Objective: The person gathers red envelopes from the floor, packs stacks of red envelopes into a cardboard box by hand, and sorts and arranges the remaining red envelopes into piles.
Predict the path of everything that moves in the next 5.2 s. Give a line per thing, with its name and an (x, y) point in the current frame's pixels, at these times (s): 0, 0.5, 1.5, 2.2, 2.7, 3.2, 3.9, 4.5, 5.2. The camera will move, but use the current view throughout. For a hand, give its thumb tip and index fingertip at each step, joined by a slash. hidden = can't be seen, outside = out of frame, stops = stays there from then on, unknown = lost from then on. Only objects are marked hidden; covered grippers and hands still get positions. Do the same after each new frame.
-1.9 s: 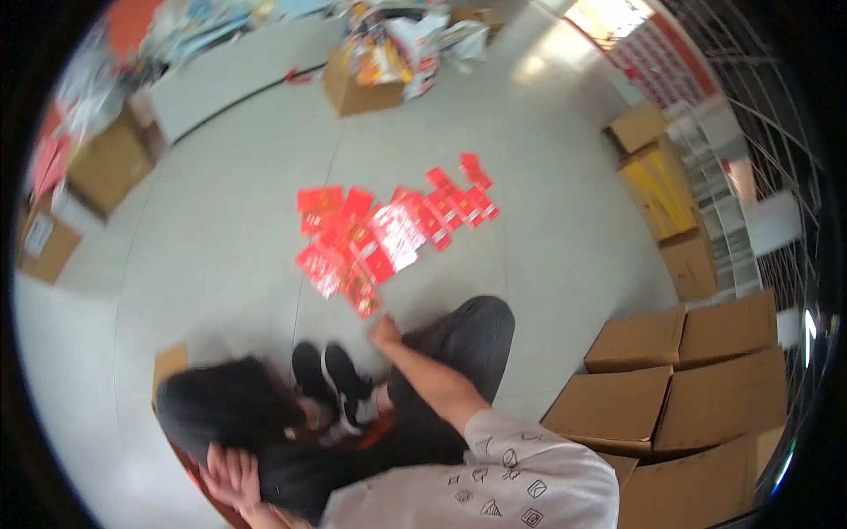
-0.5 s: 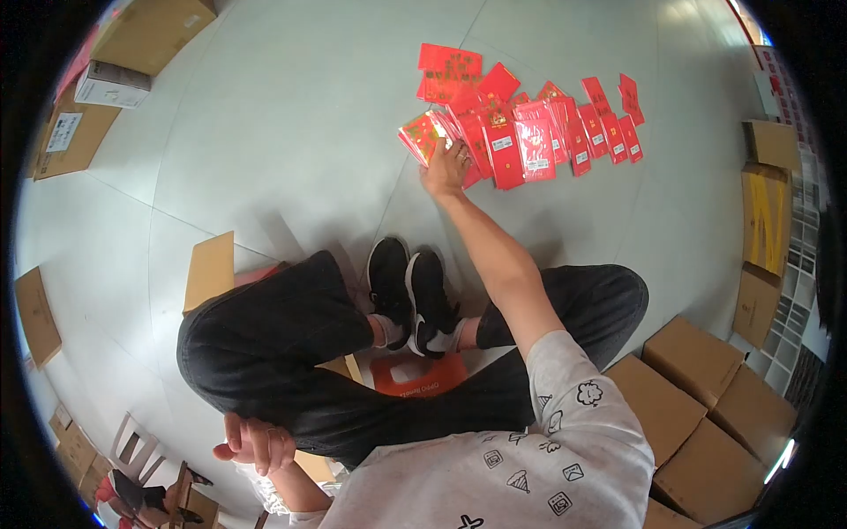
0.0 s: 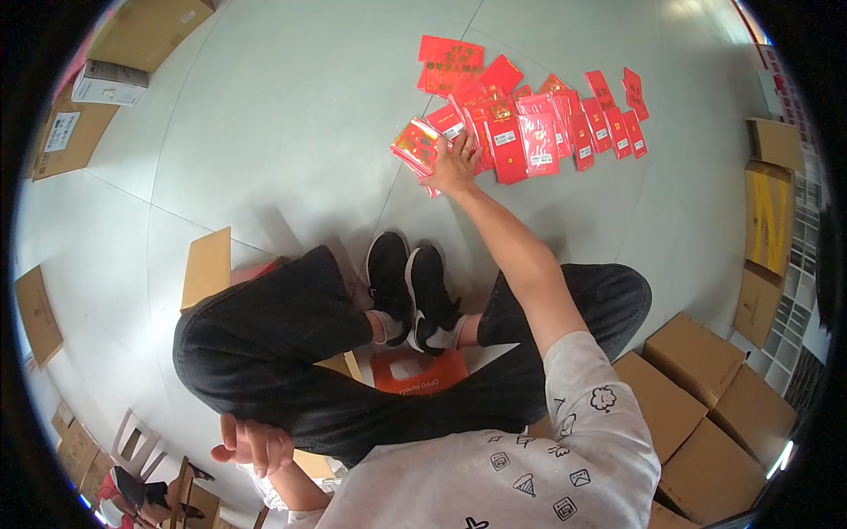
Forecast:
stack of red envelopes with gold pattern: (418, 147) (397, 168) (438, 146) (424, 163) (422, 245) (430, 334) (411, 321) (430, 318) (465, 263)
left hand: (213, 450)/(230, 444) (211, 443)/(227, 434) (214, 448)/(230, 437) (207, 437)/(221, 410) (317, 355)/(294, 301) (451, 324)/(410, 267) (416, 303)/(388, 264) (437, 328)/(400, 274) (320, 401)/(335, 386)
right hand: (424, 181)/(444, 136) (408, 204)/(421, 159) (438, 183)/(455, 132) (436, 200)/(442, 146) (454, 286)/(417, 248) (437, 362)/(414, 316) (452, 325)/(420, 303) (455, 293)/(427, 292) (482, 266)/(460, 259)

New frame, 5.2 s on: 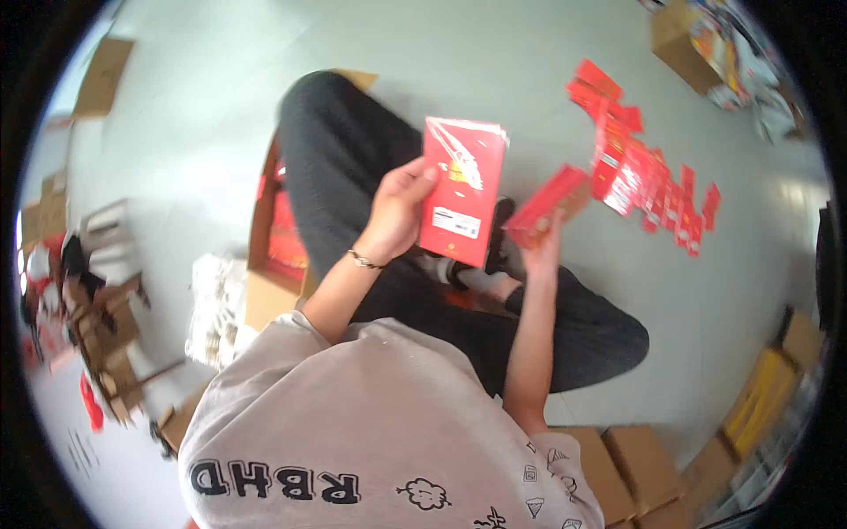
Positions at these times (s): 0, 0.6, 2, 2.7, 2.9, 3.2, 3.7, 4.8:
stack of red envelopes with gold pattern: (548, 205) (542, 206) (553, 215) (513, 224) (503, 223) (524, 224) (521, 222) (532, 217)
red envelope pack with barcode label: (462, 189) (295, 228) (275, 232) (272, 220) (272, 220) (272, 220) (272, 220) hidden
red envelope pack with gold character: hidden hidden hidden hidden hidden (287, 197) (293, 243) (270, 221)
left hand: (427, 166)/(446, 166) (287, 233)/(293, 236) (262, 232)/(263, 229) (326, 197)/(326, 207) (459, 259)/(457, 242) (265, 225)/(272, 213) (292, 249)/(295, 253) (259, 228)/(265, 226)
right hand: (560, 213)/(545, 202) (557, 211)/(542, 200) (568, 221)/(544, 214) (536, 225)/(513, 209) (521, 235)/(504, 212) (543, 229)/(522, 214) (542, 225)/(513, 212) (543, 221)/(522, 210)

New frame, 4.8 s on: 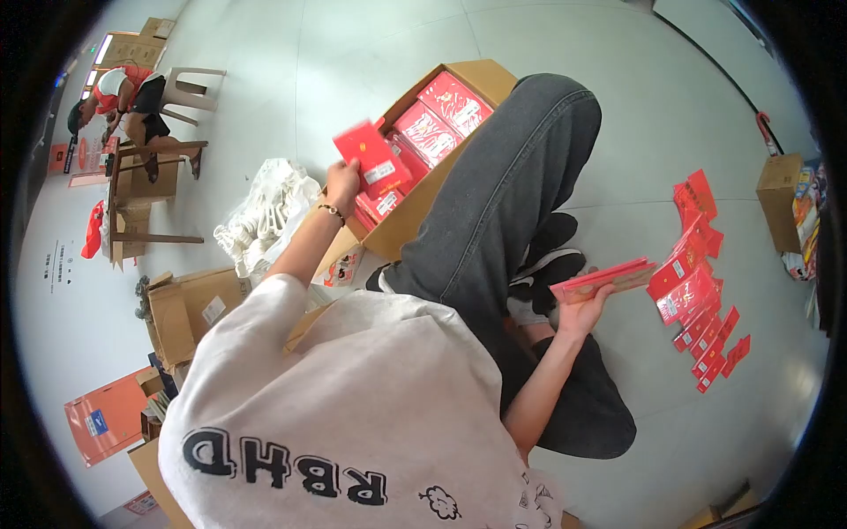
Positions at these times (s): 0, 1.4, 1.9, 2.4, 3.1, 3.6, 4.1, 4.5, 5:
stack of red envelopes with gold pattern: (603, 280) (577, 275) (568, 285) (374, 174) (373, 190) (377, 189) hidden hidden hidden
red envelope pack with gold character: (372, 159) (400, 164) (401, 161) (401, 161) (401, 161) (401, 161) hidden hidden hidden
left hand: (362, 159)/(367, 161) (410, 174)/(394, 146) (454, 197)/(454, 180) (365, 173)/(372, 170) (376, 198)/(372, 201) (380, 185)/(359, 193) (386, 184)/(388, 180) (533, 124)/(543, 130) (615, 191)/(623, 190)
right hand: (612, 288)/(598, 271) (583, 280)/(581, 265) (583, 290)/(571, 274) (572, 267)/(548, 240) (554, 260)/(541, 241) (548, 258)/(536, 240) (574, 263)/(571, 259) (632, 300)/(636, 308) (695, 242)/(704, 246)

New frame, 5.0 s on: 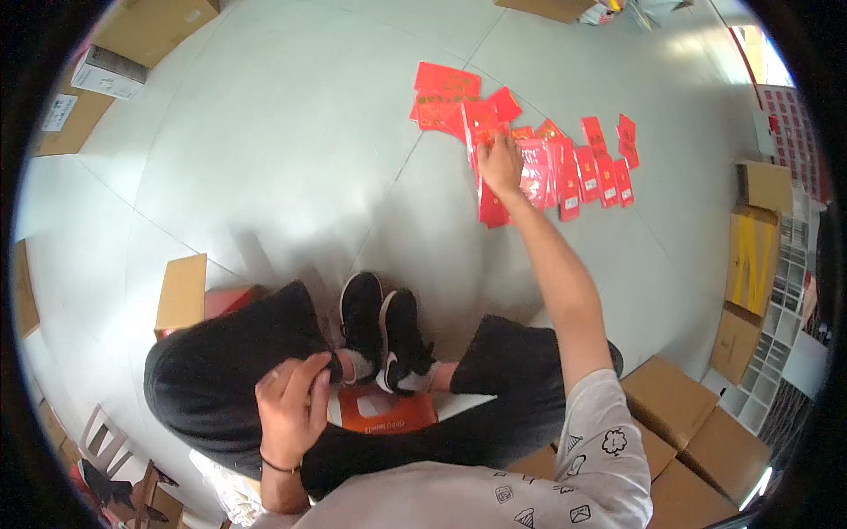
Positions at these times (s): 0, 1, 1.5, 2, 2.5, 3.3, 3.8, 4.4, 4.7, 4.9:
stack of red envelopes with gold lettering: (446, 95) (427, 232) (435, 294) (461, 269) (450, 277) (373, 350) (337, 343) (241, 405) (285, 387) (294, 388)
stack of red envelopes with barcode label: (491, 179) (489, 248) (503, 293) (534, 324) (534, 324) (534, 324) (549, 325) (562, 325) (535, 344) (546, 378)
left hand: (319, 373)/(322, 361) (319, 363)/(320, 349) (324, 398)/(325, 386) (336, 397)/(334, 387) (341, 388)/(340, 379) (389, 366)/(401, 341) (347, 363)/(346, 319) (248, 423)/(228, 367) (293, 405)/(281, 349) (306, 408)/(297, 350)
right hand: (482, 146)/(495, 136) (428, 226)/(443, 191) (451, 290)/(433, 269) (480, 294)/(481, 282) (466, 304)/(474, 300) (421, 373)/(395, 360) (649, 374)/(657, 368) (543, 309)/(553, 285) (530, 351)/(542, 340) (532, 379)/(541, 378)

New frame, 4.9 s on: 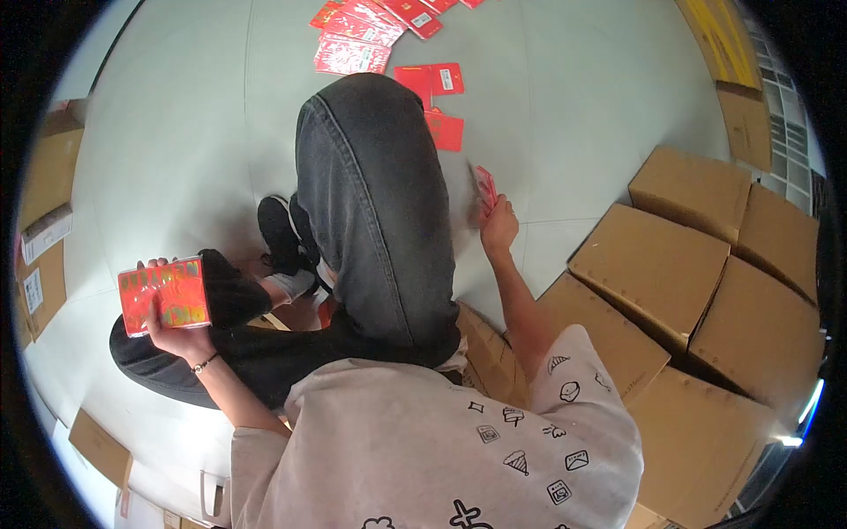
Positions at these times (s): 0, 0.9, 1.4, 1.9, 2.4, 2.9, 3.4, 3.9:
stack of red envelopes with gold lettering: (164, 296) (238, 258) (237, 226) (237, 189) (232, 196) (219, 224) (236, 416) (251, 381)
stack of red envelopes with barcode label: (486, 193) (303, 213) (250, 247) (234, 255) (243, 222) (272, 226) (260, 212) (256, 226)
left hand: (154, 300)/(146, 263) (215, 266)/(221, 244) (205, 258)/(209, 242) (199, 261)/(224, 227) (208, 254)/(230, 230) (222, 262)/(232, 251) (235, 432)/(238, 425) (259, 390)/(275, 391)
right hand: (480, 205)/(491, 199) (318, 170)/(314, 132) (241, 232)/(239, 211) (227, 270)/(232, 207) (247, 230)/(249, 191) (276, 208)/(270, 193) (277, 185)/(268, 180) (274, 195)/(266, 189)

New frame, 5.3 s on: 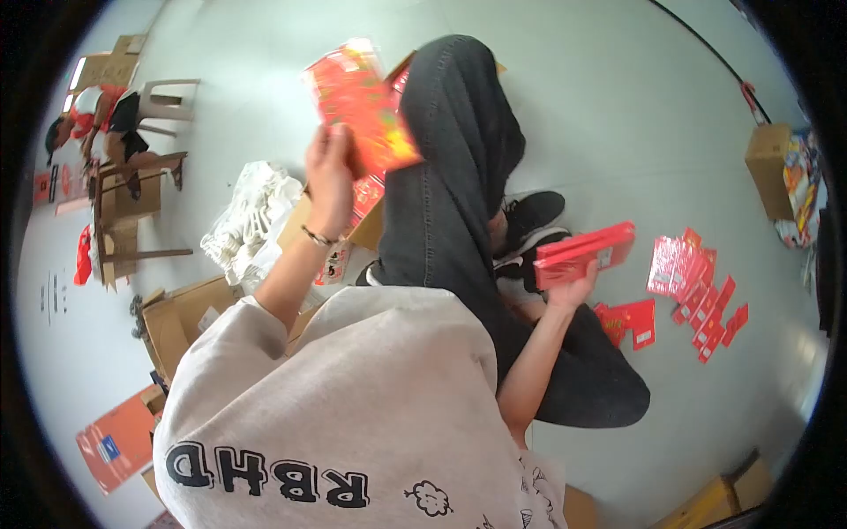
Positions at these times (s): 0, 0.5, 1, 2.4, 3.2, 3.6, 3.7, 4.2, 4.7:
stack of red envelopes with barcode label: (585, 255) (584, 257) (573, 242) (577, 248) (595, 265) (596, 268) (594, 266) (613, 280) (397, 116)
red envelope pack with colorful gold print: (361, 110) (374, 149) (371, 146) (371, 146) (371, 146) (371, 146) (371, 146) (371, 146) hidden
glossy red envelope pack: hidden hidden hidden hidden (415, 117) (431, 86) (430, 85) (438, 77) (438, 77)
left hand: (348, 131)/(359, 126) (372, 162)/(371, 176) (480, 177)/(470, 183) (518, 167)/(509, 173) (403, 115)/(409, 122) (425, 96)/(413, 110) (430, 96)/(419, 109) (590, 287)/(588, 268) (385, 110)/(385, 114)
right hand: (594, 263)/(584, 237) (596, 265)/(587, 237) (585, 257)/(574, 229) (593, 259)/(588, 237) (606, 267)/(600, 249) (607, 271)/(603, 255) (605, 269)/(601, 253) (603, 291)/(589, 267) (616, 279)/(608, 271)

